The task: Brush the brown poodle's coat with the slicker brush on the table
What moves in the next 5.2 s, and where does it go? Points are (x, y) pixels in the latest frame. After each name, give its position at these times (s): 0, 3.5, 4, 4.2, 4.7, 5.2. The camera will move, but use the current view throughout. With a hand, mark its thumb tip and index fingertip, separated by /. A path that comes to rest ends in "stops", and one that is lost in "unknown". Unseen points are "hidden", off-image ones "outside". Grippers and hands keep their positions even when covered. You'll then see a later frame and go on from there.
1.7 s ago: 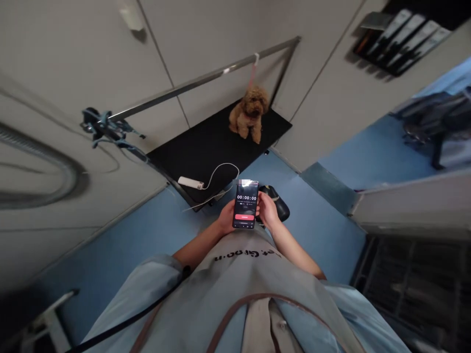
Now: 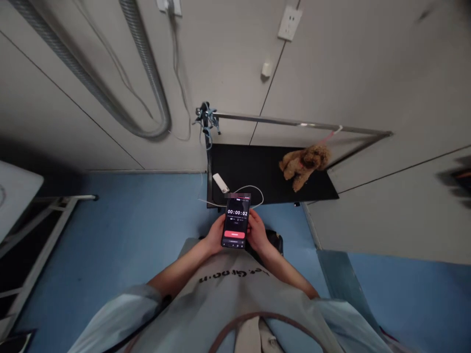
white handheld dryer with cord: (221, 182) (218, 193) (207, 192) (206, 191) (213, 180) (181, 190)
white U-shaped dryer holder: hidden outside outside outside (95, 42) (152, 161)
left hand: (229, 215)/(240, 220) outside unknown
right hand: (245, 215)/(244, 211) (190, 188)/(204, 190) (182, 186)/(196, 187) (182, 185)/(195, 185) (179, 170)/(197, 167) (151, 175)/(158, 172)

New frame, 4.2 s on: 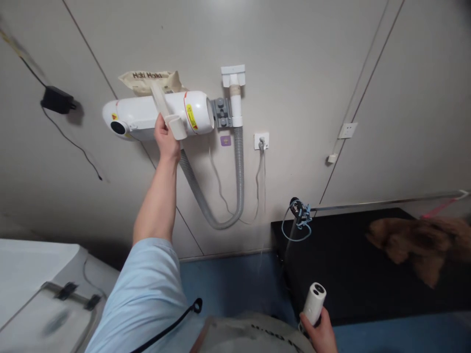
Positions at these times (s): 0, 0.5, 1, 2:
white handheld dryer with cord: (313, 306) (331, 291) (299, 312) outside
white U-shaped dryer holder: (231, 175) (273, 205) (282, 286) outside
right hand: (304, 311)/(315, 306) (320, 300)/(328, 286) (300, 317)/(297, 305) outside

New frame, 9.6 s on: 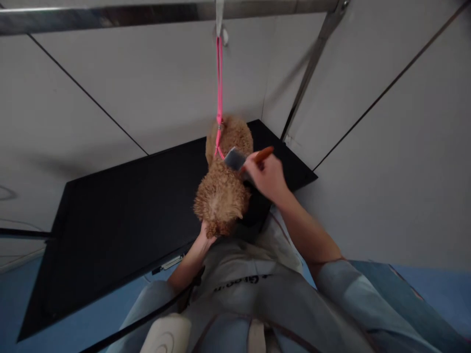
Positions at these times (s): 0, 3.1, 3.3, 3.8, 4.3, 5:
brown poodle: (224, 178) (225, 177) (226, 174) (227, 175) (231, 174) (233, 173)
slicker brush with wooden handle: (244, 159) (235, 183) (230, 185) (237, 198) (265, 177) (281, 171)
left hand: (212, 211)/(218, 208) (198, 199)/(200, 199) (210, 186)/(213, 187) (216, 194)/(218, 194) (222, 196)/(224, 193) (226, 196)/(223, 194)
right hand: (238, 170)/(238, 174) (238, 193)/(235, 191) (235, 191)/(234, 188) (245, 193)/(245, 189) (262, 186)/(263, 185) (268, 184)/(269, 183)

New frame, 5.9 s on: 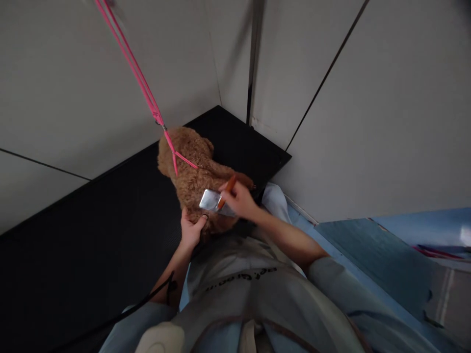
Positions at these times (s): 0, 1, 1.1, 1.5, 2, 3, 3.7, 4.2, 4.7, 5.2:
brown poodle: (197, 178) (194, 183) (194, 182) (192, 181) (193, 181) (197, 182) (200, 183) (196, 186) (177, 196) (173, 188)
slicker brush with wooden handle: (217, 197) (211, 174) (213, 163) (205, 194) (216, 189) (232, 193) (246, 166) (214, 198) (202, 165) (215, 169)
left hand: (206, 214)/(196, 205) (212, 215)/(198, 208) (207, 212)/(198, 208) (216, 211)/(202, 208) (220, 209)/(203, 204) (221, 202)/(210, 200) (219, 202)/(209, 198) (200, 218)/(193, 207) (169, 236)/(164, 239) (211, 205)/(206, 194)
right hand: (227, 187)/(227, 185) (210, 175)/(213, 173) (210, 171)/(212, 168) (208, 186)/(211, 183) (218, 190)/(218, 183) (247, 186)/(248, 180) (246, 172)/(248, 167) (211, 174)/(215, 173) (197, 162)/(199, 160) (213, 163)/(215, 166)

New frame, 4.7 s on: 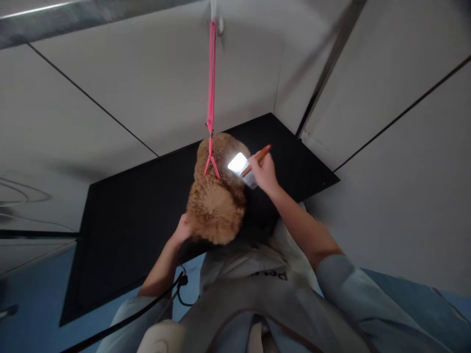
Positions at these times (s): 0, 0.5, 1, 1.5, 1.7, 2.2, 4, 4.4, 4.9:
slicker brush with wooden handle: (247, 168) (255, 173) (234, 190) (217, 194) (222, 179) (211, 193) (219, 201) (232, 182) (219, 200)
left hand: (203, 222)/(198, 223) (244, 206)/(242, 195) (217, 224)/(218, 229) (207, 233)/(212, 220) (209, 233)/(214, 221) (215, 232)/(219, 224) (200, 226)/(202, 217) (201, 225)/(195, 215) (200, 226)/(194, 216)
right hand: (244, 164)/(245, 163) (255, 168)/(256, 171) (239, 178)/(243, 177) (222, 184)/(223, 182) (217, 180)/(219, 178) (208, 186)/(210, 182) (221, 198)/(222, 194) (230, 190)/(231, 187) (221, 196)/(222, 193)

